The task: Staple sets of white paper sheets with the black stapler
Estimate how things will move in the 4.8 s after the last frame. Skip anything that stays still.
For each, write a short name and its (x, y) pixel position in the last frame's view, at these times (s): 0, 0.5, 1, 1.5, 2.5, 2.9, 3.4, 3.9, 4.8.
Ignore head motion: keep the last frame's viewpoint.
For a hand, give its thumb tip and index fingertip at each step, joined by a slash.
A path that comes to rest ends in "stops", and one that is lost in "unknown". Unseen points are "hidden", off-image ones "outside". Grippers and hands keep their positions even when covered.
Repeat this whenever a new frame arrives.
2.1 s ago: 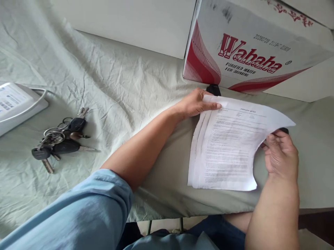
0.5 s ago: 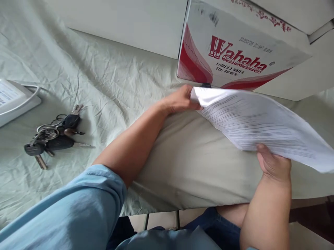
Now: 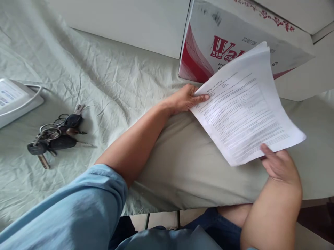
stack of white printed paper sheets: (245, 111) (221, 150) (224, 154) (221, 157) (223, 150) (222, 150) (220, 159) (222, 143) (230, 140)
left hand: (215, 100)/(201, 106) (209, 123)/(200, 120) (204, 116)/(200, 119) (201, 119)/(200, 119) (209, 103)/(214, 97) (207, 110)/(214, 100) (215, 94)/(209, 94) (216, 107)/(196, 105) (219, 103)/(205, 110)
right hand: (260, 141)/(262, 137) (244, 136)/(241, 134) (242, 134)/(239, 136) (238, 136)/(236, 138) (240, 134)/(240, 137) (239, 133)/(239, 136) (241, 141)/(240, 141) (243, 133)/(243, 131) (261, 130)/(265, 133)

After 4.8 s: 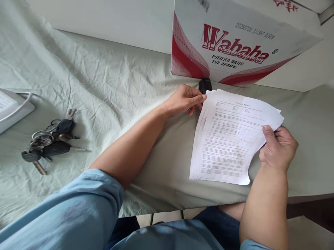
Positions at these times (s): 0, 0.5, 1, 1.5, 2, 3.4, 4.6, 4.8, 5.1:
stack of white printed paper sheets: (230, 137) (229, 137) (227, 137) (225, 136) (221, 134) (228, 145) (259, 101) (255, 96) (236, 112)
left hand: (215, 99)/(202, 107) (210, 105)/(202, 108) (207, 104)/(199, 106) (212, 104)/(201, 106) (206, 100)/(198, 103) (210, 109)/(204, 107) (203, 108)/(199, 99) (208, 93)/(197, 97) (208, 95)/(197, 101)
right hand: (262, 125)/(267, 128) (260, 125)/(265, 127) (260, 123)/(264, 127) (262, 124)/(268, 127) (252, 124)/(259, 121) (283, 137)/(258, 134) unknown

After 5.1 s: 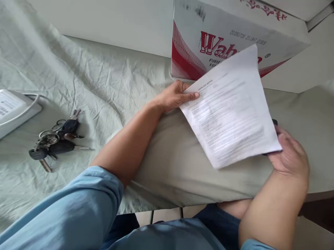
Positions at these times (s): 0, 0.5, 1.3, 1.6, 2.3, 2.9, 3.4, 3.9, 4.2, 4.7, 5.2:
stack of white printed paper sheets: (232, 112) (216, 146) (220, 148) (222, 147) (222, 146) (225, 148) (223, 142) (219, 143) (224, 142) (224, 144) (227, 145)
black stapler: (203, 87) (203, 87) (206, 94) (206, 95) (205, 95) (204, 92) stops
left hand: (205, 96)/(195, 102) (204, 116)/(196, 116) (205, 102)/(208, 98) (204, 105)/(211, 99) (202, 109)/(210, 104) (206, 98)/(205, 94) (213, 100)/(196, 112) (213, 107)/(192, 105) (205, 109)/(201, 105) (203, 107)/(200, 106) (209, 109)/(194, 104)
right hand: (275, 132)/(266, 127) (239, 129)/(240, 132) (238, 130)/(240, 133) (239, 130)/(242, 133) (240, 128)/(242, 131) (247, 134)/(246, 131) (245, 129)/(246, 128) (243, 129)/(248, 126) (250, 129)/(254, 126) (248, 130)/(252, 123) (251, 128)/(258, 130)

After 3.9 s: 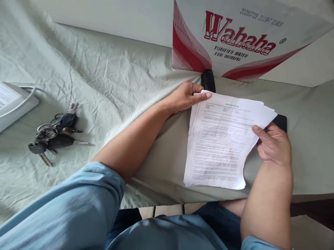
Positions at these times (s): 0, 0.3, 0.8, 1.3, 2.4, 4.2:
stack of white printed paper sheets: (223, 140) (229, 139) (228, 141) (231, 142) (225, 132) (232, 115)
left hand: (218, 101)/(195, 99) (208, 103)/(204, 99) (207, 101)/(204, 100) (213, 103)/(197, 98) (216, 93)/(197, 95) (204, 86)/(198, 92)
right hand: (250, 126)/(254, 123) (257, 125)/(261, 123) (255, 126)/(260, 120) (258, 124)/(266, 127) (251, 127)/(253, 122) (276, 144)/(264, 127)

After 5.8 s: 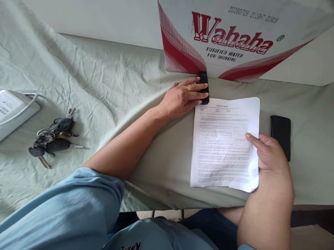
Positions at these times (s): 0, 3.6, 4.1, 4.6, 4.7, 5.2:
stack of white printed paper sheets: (226, 143) (227, 153) (227, 152) (228, 152) (228, 153) (232, 152)
right hand: (242, 133)/(243, 135) (237, 146)/(242, 142) (236, 146)/(241, 142) (237, 144)/(241, 142) (238, 147)/(242, 143) (244, 147)/(247, 141)

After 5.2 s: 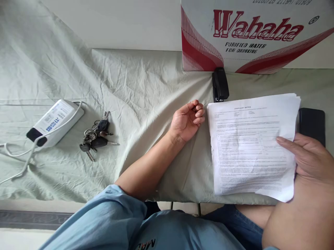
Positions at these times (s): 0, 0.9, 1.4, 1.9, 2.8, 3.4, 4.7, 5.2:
stack of white printed paper sheets: (253, 147) (247, 133) (244, 135) (243, 137) (244, 131) (243, 132) (267, 100) (268, 102)
left hand: (198, 102)/(195, 104) (221, 105)/(213, 116) (209, 100)/(210, 104) (208, 98)/(209, 98) (209, 97)/(213, 104) (220, 108)/(216, 110) (190, 100)/(184, 94) (199, 110)/(195, 106)
right hand: (267, 142)/(269, 136) (269, 129)/(268, 125) (269, 127)/(274, 125) (273, 122)/(283, 126) (287, 119)/(294, 121) (281, 119)/(287, 121) (274, 137)/(292, 115) (262, 134)/(280, 112)

